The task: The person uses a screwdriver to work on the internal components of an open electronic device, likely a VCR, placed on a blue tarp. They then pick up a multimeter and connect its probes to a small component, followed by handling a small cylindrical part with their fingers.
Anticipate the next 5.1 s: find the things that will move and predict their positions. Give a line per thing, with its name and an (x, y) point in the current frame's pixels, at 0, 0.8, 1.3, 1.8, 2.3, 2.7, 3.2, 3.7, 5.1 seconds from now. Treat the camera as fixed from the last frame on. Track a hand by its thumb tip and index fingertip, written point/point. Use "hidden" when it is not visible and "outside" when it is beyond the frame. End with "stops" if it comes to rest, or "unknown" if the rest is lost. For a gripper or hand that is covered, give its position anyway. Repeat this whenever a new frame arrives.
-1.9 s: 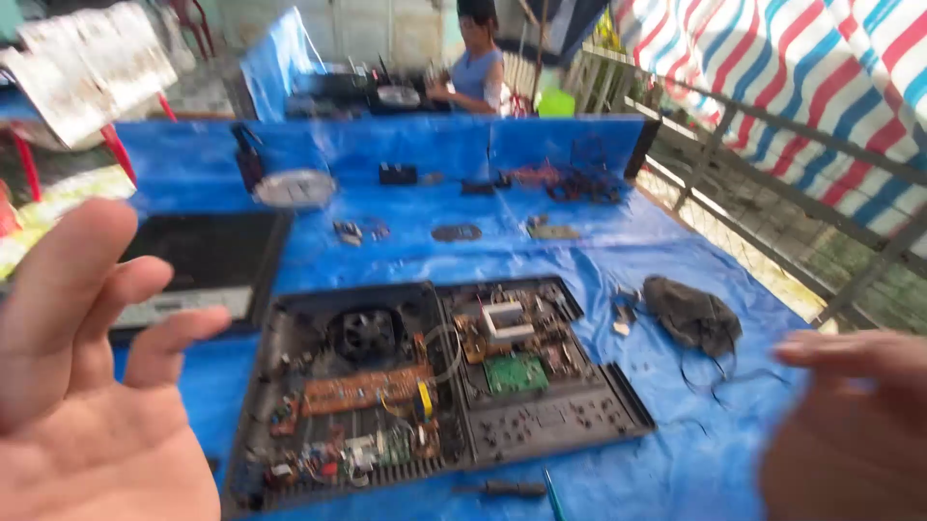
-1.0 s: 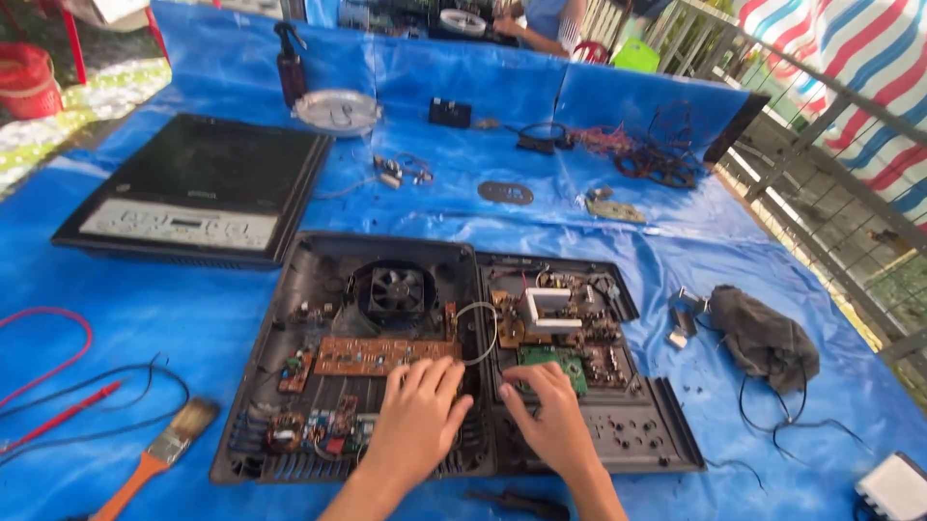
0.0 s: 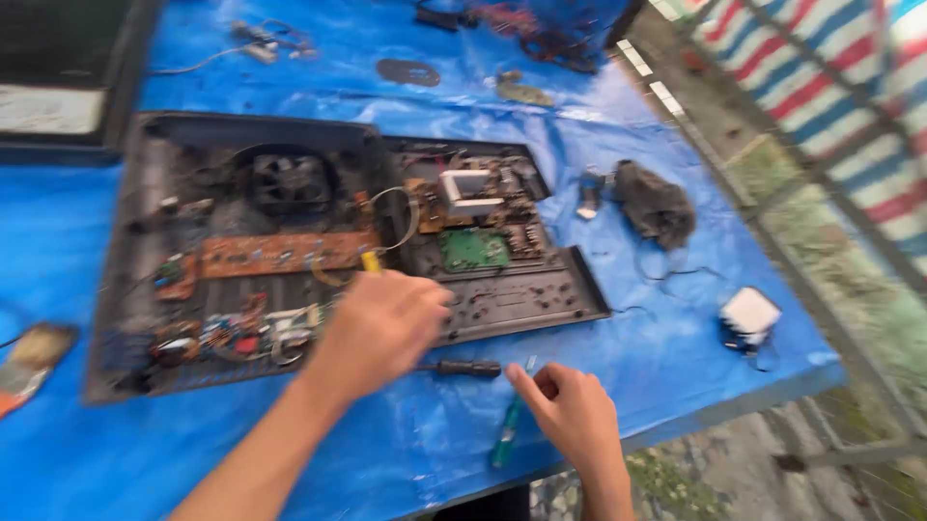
teal screwdriver: (511, 420) (572, 358) (546, 214) (512, 244) (506, 248) (502, 251) (505, 244) (505, 243) (503, 252)
left hand: (446, 319)/(447, 300) (483, 382)/(478, 369) (485, 398)/(490, 364) stops
right hand: (515, 365)/(555, 403) (562, 376)/(568, 380) (563, 220)/(561, 217) (526, 241)/(538, 222) (517, 247)/(534, 223) (518, 248)/(534, 232) (525, 246)/(526, 226) (527, 244)/(522, 219) (511, 248)/(526, 241)

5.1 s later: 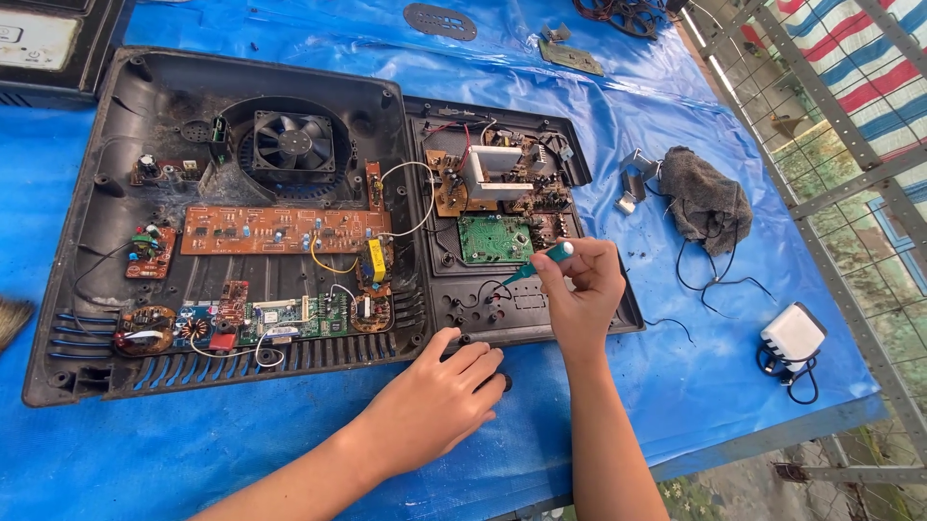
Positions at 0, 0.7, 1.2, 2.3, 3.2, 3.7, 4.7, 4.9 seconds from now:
teal screwdriver: (533, 266) (549, 260) (536, 265) (540, 265) (540, 264) (541, 267) (563, 256) (564, 254)
right hand: (540, 253)/(558, 246) (570, 245)/(571, 232) (540, 257)/(548, 242) (549, 253)/(556, 237) (551, 252)/(557, 236) (540, 254)/(562, 249) (587, 235)/(583, 226) (586, 236)/(581, 225)

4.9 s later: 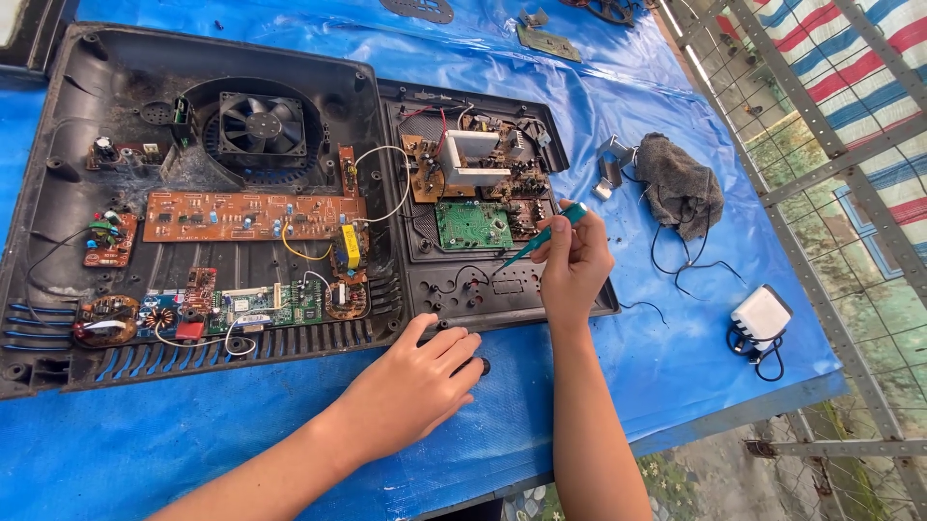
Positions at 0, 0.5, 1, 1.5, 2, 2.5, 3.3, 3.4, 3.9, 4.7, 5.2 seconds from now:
teal screwdriver: (540, 239) (522, 247) (540, 242) (532, 247) (558, 239) (545, 242) (563, 237) (560, 238) (552, 240) (567, 235) (573, 236)
right hand: (561, 220)/(557, 209) (527, 235)/(533, 229) (552, 227)/(543, 221) (523, 233)/(557, 250) (571, 223)/(562, 221) (552, 225)/(551, 228) (573, 220)/(563, 219) (568, 220)/(559, 222) (550, 223)/(565, 240) (574, 218)/(567, 222) (581, 219)/(570, 225)

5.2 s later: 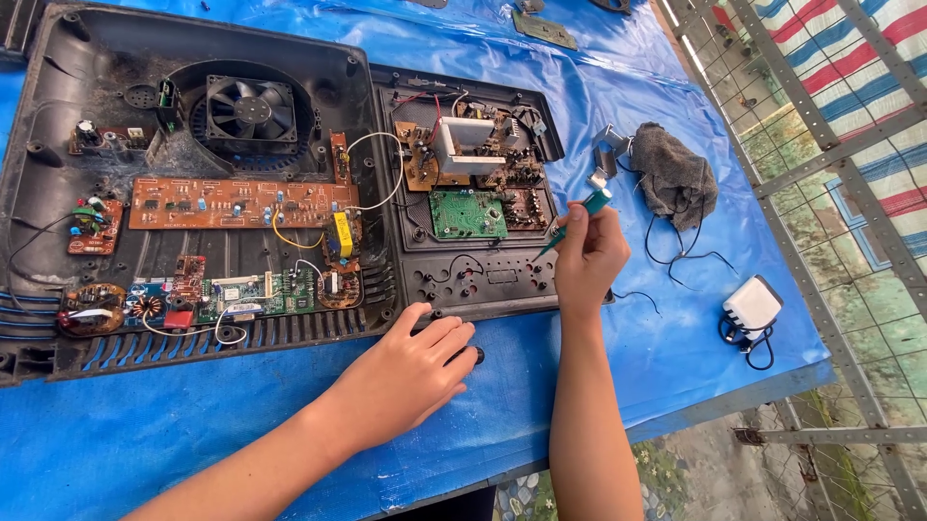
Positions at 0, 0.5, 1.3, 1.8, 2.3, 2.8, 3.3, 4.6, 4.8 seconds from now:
teal screwdriver: (569, 226) (563, 225) (549, 235) (580, 239) (585, 239) (567, 238) (525, 239) (510, 245) (511, 244)
right hand: (578, 208)/(567, 215) (562, 208)/(574, 239) (539, 214)/(568, 245) (591, 212)/(602, 196) (597, 216)/(607, 208) (571, 211)/(585, 217) (527, 220)/(546, 209) stops

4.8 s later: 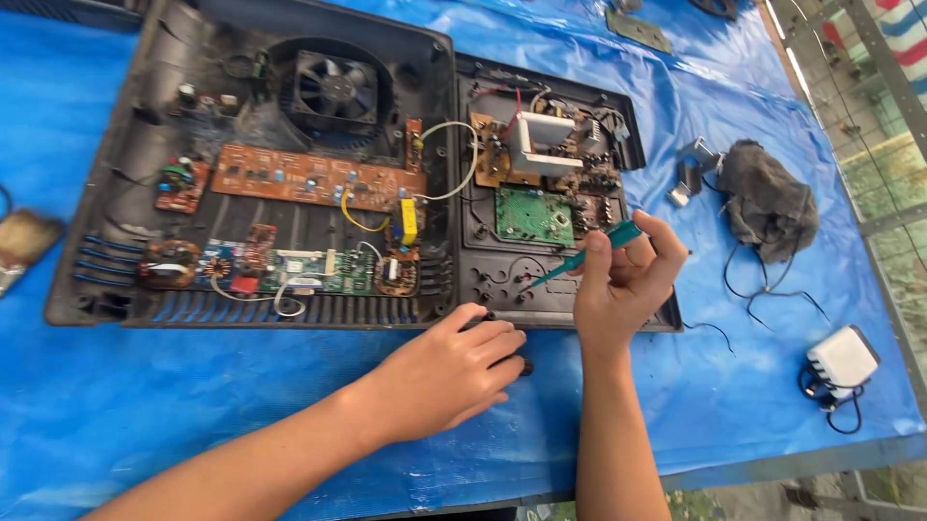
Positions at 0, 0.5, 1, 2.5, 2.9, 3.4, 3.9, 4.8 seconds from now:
teal screwdriver: (582, 256) (568, 259) (583, 253) (585, 280) (525, 288) (541, 285) (535, 287) (532, 274)
right hand: (600, 236)/(630, 222) (594, 238)/(616, 215) (605, 234)/(643, 219) (568, 279)/(559, 254) (494, 288)/(491, 277) (509, 281)/(506, 279) (507, 273)/(492, 271) (511, 268)/(500, 257)

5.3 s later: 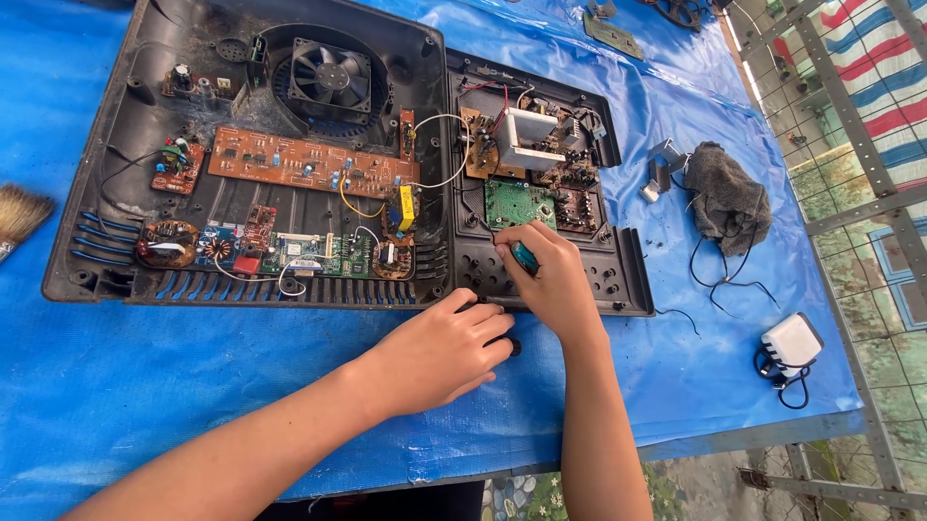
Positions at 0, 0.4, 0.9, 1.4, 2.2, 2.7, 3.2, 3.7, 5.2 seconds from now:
teal screwdriver: (526, 258) (540, 249) (535, 257) (541, 262) (515, 263) (520, 262) (525, 262) (530, 259) (500, 255)
right hand: (501, 247)/(495, 240) (513, 233)/(510, 224) (500, 249)/(503, 241) (507, 272)/(510, 243) (487, 257)/(495, 242) (492, 265)/(499, 243) (506, 249)/(499, 244) (512, 245)/(496, 243) (471, 256)/(484, 251)

